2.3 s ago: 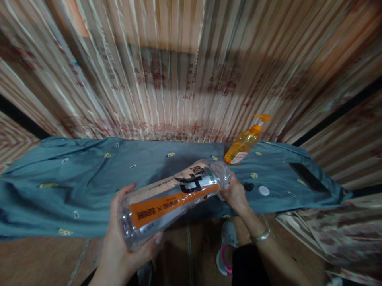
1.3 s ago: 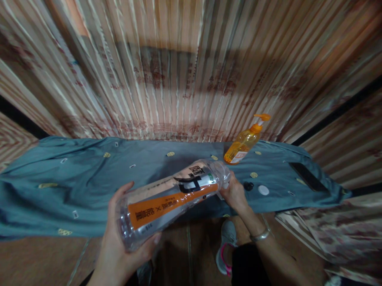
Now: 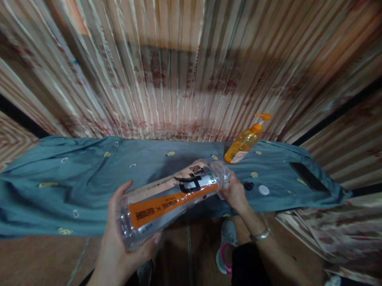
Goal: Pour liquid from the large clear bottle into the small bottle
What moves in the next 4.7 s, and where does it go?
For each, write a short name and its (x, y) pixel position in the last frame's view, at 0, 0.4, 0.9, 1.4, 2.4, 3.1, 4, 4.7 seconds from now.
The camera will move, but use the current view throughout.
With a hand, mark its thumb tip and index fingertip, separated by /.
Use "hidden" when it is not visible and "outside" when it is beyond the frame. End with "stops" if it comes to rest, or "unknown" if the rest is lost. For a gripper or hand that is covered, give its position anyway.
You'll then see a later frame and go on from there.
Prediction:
left hand: (154, 221)/(131, 184) (155, 220)/(131, 184) (153, 219)/(131, 184) (154, 220)/(132, 184) (155, 220)/(131, 184) (156, 222)/(126, 182) (161, 237)/(121, 180) (155, 229)/(125, 182)

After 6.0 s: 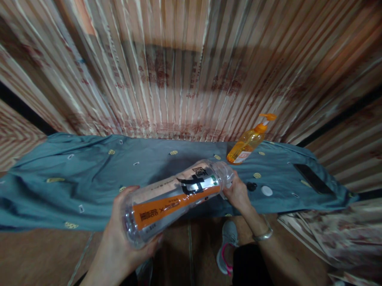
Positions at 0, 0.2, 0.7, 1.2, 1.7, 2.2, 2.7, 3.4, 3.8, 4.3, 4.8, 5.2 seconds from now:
left hand: (158, 223)/(138, 190) (159, 224)/(137, 189) (159, 224)/(135, 184) (158, 223)/(132, 182) (157, 222)/(136, 191) stops

